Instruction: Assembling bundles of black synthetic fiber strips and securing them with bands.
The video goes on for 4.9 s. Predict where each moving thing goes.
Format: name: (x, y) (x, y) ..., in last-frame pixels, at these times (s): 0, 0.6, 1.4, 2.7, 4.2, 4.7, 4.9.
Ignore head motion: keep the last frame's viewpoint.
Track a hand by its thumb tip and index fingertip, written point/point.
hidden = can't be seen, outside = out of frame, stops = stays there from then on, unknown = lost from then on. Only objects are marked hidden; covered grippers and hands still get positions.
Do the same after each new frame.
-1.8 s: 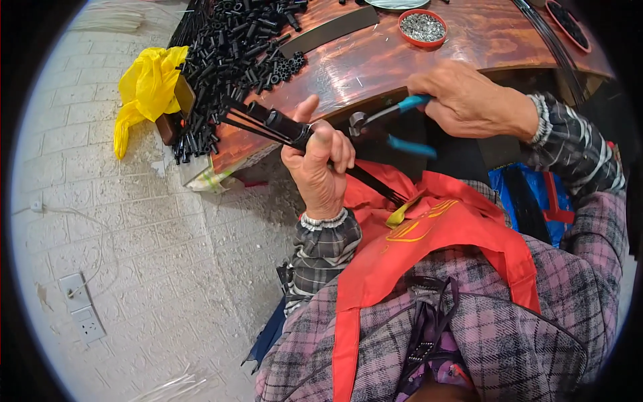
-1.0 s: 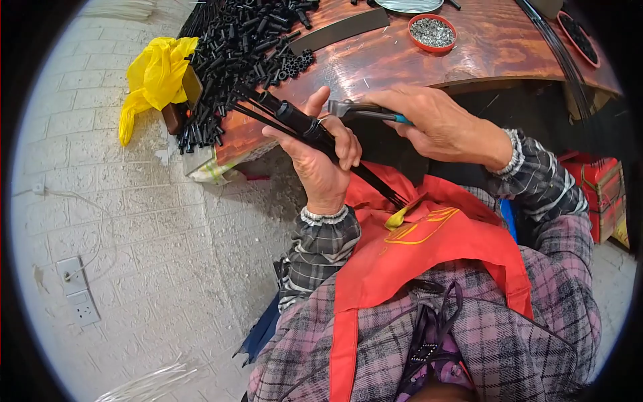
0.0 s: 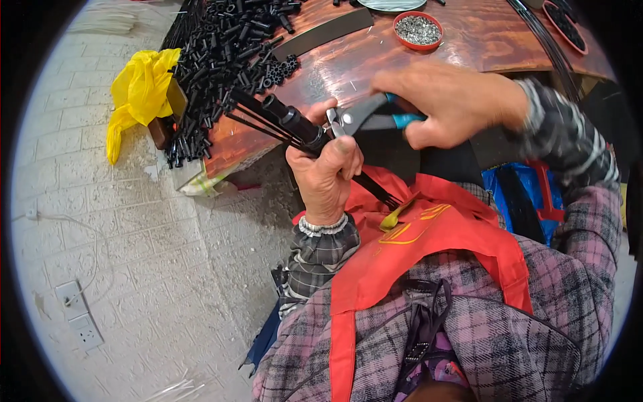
blue-handled pliers: (376, 112) (380, 104) (420, 117) (382, 99) (392, 5) (385, 4) outside
bundle of thin black ribs: (318, 145) (328, 143) (341, 138) (338, 139) (343, 123) (340, 118) (345, 118)
left hand: (358, 148)/(340, 106) (362, 147)/(349, 110) (381, 155)/(366, 109) (278, 133)/(358, 92) (287, 113)/(351, 84) (285, 109)/(349, 80) (289, 108)/(352, 81)
right hand: (435, 137)/(409, 114) (440, 130)/(417, 95) (450, 139)/(439, 115) (436, 98)/(404, 68) (430, 34)/(432, 26) (427, 28)/(424, 23) (426, 31)/(424, 20)

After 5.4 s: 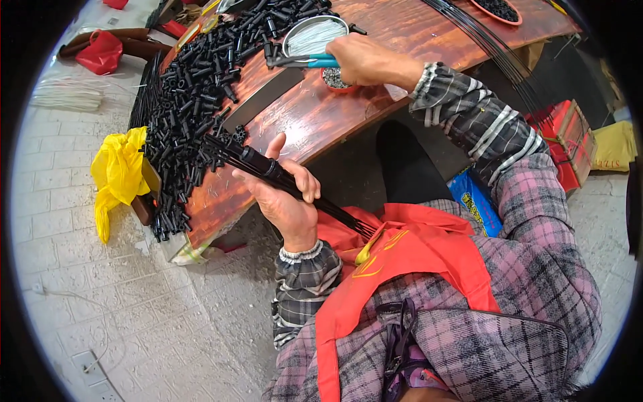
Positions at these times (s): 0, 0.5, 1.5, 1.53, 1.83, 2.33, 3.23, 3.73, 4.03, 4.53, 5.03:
blue-handled pliers: (307, 61) (318, 38) (301, 90) (297, 96) (285, 109) (295, 99) (291, 111) (289, 110) (275, 112) (293, 132) (318, 155)
bundle of thin black ribs: (291, 185) (291, 187) (291, 191) (290, 192) (288, 195) (290, 193) (289, 190) (289, 192) (287, 194) (277, 203) (280, 201)
right hand: (352, 75)/(351, 67) (354, 72)/(351, 64) (311, 156)/(305, 141) (305, 160)/(300, 148) (297, 171)/(293, 169) (296, 165)/(291, 162) (301, 169)/(293, 160) (298, 174)/(294, 161) (300, 181)/(303, 162) (320, 168)/(319, 155) (362, 145)/(357, 132)

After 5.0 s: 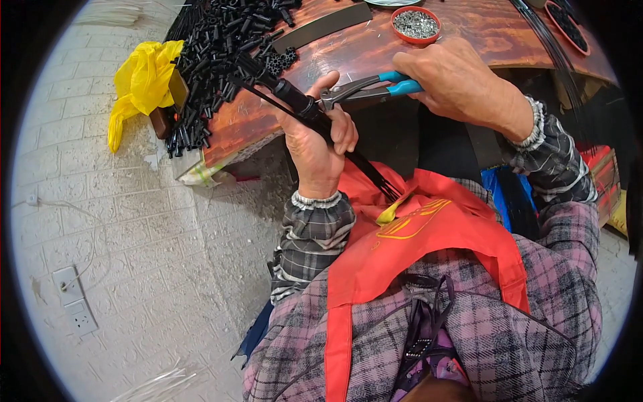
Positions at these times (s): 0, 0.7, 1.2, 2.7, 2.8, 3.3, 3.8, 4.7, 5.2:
blue-handled pliers: (372, 89) (371, 88) (370, 94) (367, 91) (367, 91) (376, 89) (367, 85) (347, 97) (337, 94)
bundle of thin black ribs: (321, 124) (321, 120) (320, 120) (321, 123) (322, 123) (323, 124) (320, 123) (310, 138) (311, 136)
left hand: (267, 116)/(344, 84) (269, 112)/(345, 80) (266, 115)/(338, 81) (270, 113)/(344, 83) (270, 113)/(345, 83) (271, 113)/(346, 79) (272, 113)/(348, 87) (251, 123)/(320, 88) (250, 124)/(316, 88)
right hand: (420, 93)/(418, 78) (423, 87)/(423, 72) (421, 102)/(422, 83) (423, 90)/(419, 74) (421, 93)/(413, 70) (424, 100)/(429, 83) (421, 79)/(422, 70) (400, 96)/(404, 90) (380, 96)/(383, 88)

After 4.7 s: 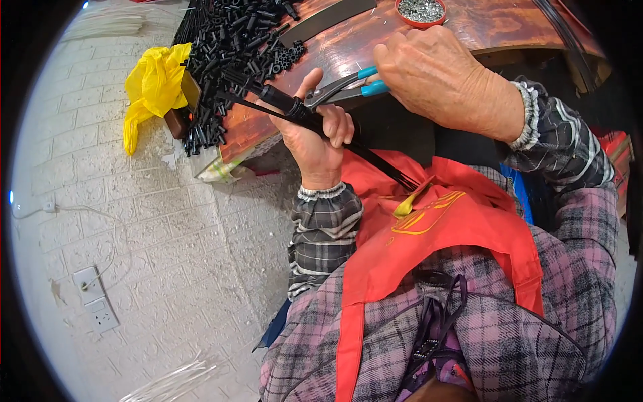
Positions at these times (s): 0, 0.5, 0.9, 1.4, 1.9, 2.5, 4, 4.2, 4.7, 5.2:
blue-handled pliers: (354, 85) (344, 83) (367, 48) stops
bundle of thin black ribs: (321, 129) (323, 127) (302, 149) (278, 174) (264, 148) (430, 50) (328, 104) (332, 97) (333, 101) (331, 118)
left hand: (262, 118)/(328, 78) (260, 119)/(324, 78) (234, 142)/(272, 99) (221, 163)/(232, 132) (147, 219)/(142, 211) (357, 164)/(373, 160) (249, 60)/(285, 58) (251, 57)/(287, 48) (258, 61)/(296, 44) (243, 68)/(269, 54)
right hand: (408, 81)/(412, 74) (388, 82)/(391, 74) (382, 63)/(394, 44) (382, 173)/(388, 168) (383, 213)/(370, 187) (389, 132)/(394, 126) (305, 54)/(307, 37) (306, 33)/(290, 27) (297, 45)/(282, 38) (298, 84)/(298, 70)

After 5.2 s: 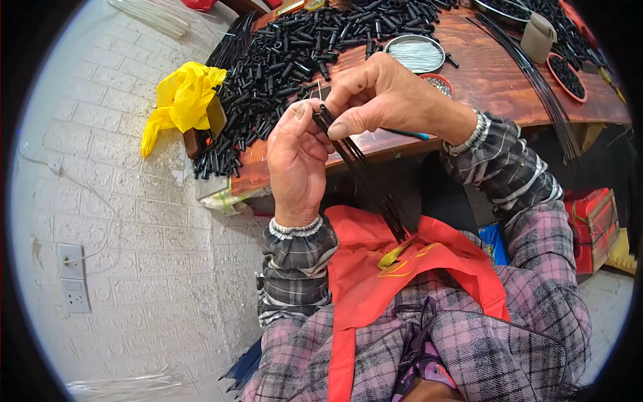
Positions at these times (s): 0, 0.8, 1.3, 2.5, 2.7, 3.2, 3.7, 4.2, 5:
bundle of thin black ribs: (362, 173) (352, 182) (350, 178) (361, 163) (359, 163) (377, 143) (383, 140) (367, 161) (362, 175)
black notched plastic ring: hidden hidden hidden hidden hidden (310, 127) (312, 127) (289, 92) (300, 92)
left hand: (304, 115)/(326, 110) (286, 135)/(293, 130) (285, 137)/(293, 131) (323, 112)/(322, 106) (328, 112)/(330, 101) (316, 140)/(312, 132) (324, 136)/(318, 132) (281, 98)/(292, 86) (289, 97)/(297, 88)
right hand: (344, 141)/(345, 130) (316, 147)/(318, 139) (320, 155)/(332, 153) (344, 135)/(345, 135) (346, 124)/(340, 120) (366, 93)/(360, 95) (374, 95)/(368, 93) (346, 128)/(344, 127) (320, 129)/(350, 136)

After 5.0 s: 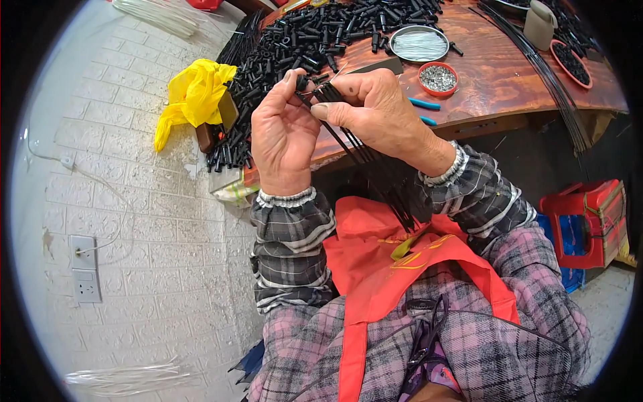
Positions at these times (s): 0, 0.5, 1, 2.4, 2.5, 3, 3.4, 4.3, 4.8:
bundle of thin black ribs: (367, 161) (365, 161) (368, 160) (368, 164) (367, 162) (364, 169) (365, 172) (362, 182) (369, 157)
black notched plastic ring: (302, 83) (301, 92) (303, 90) (305, 94) (305, 94) (297, 108) (297, 112) (300, 124) (322, 85)
left hand: (292, 88)/(300, 79) (289, 100)/(303, 82) (289, 94)/(305, 73) (306, 111)/(308, 91) (303, 109)/(304, 91) (291, 122)/(306, 98) (286, 133)/(307, 103) (288, 147)/(312, 109) (307, 117)/(300, 85)
right hand: (323, 118)/(353, 123) (324, 128)/(330, 123) (326, 122)/(331, 116) (326, 117)/(351, 122) (324, 118)/(346, 124) (319, 131)/(343, 134) (323, 133)/(347, 145) (322, 143)/(337, 152) (342, 108)/(356, 106)

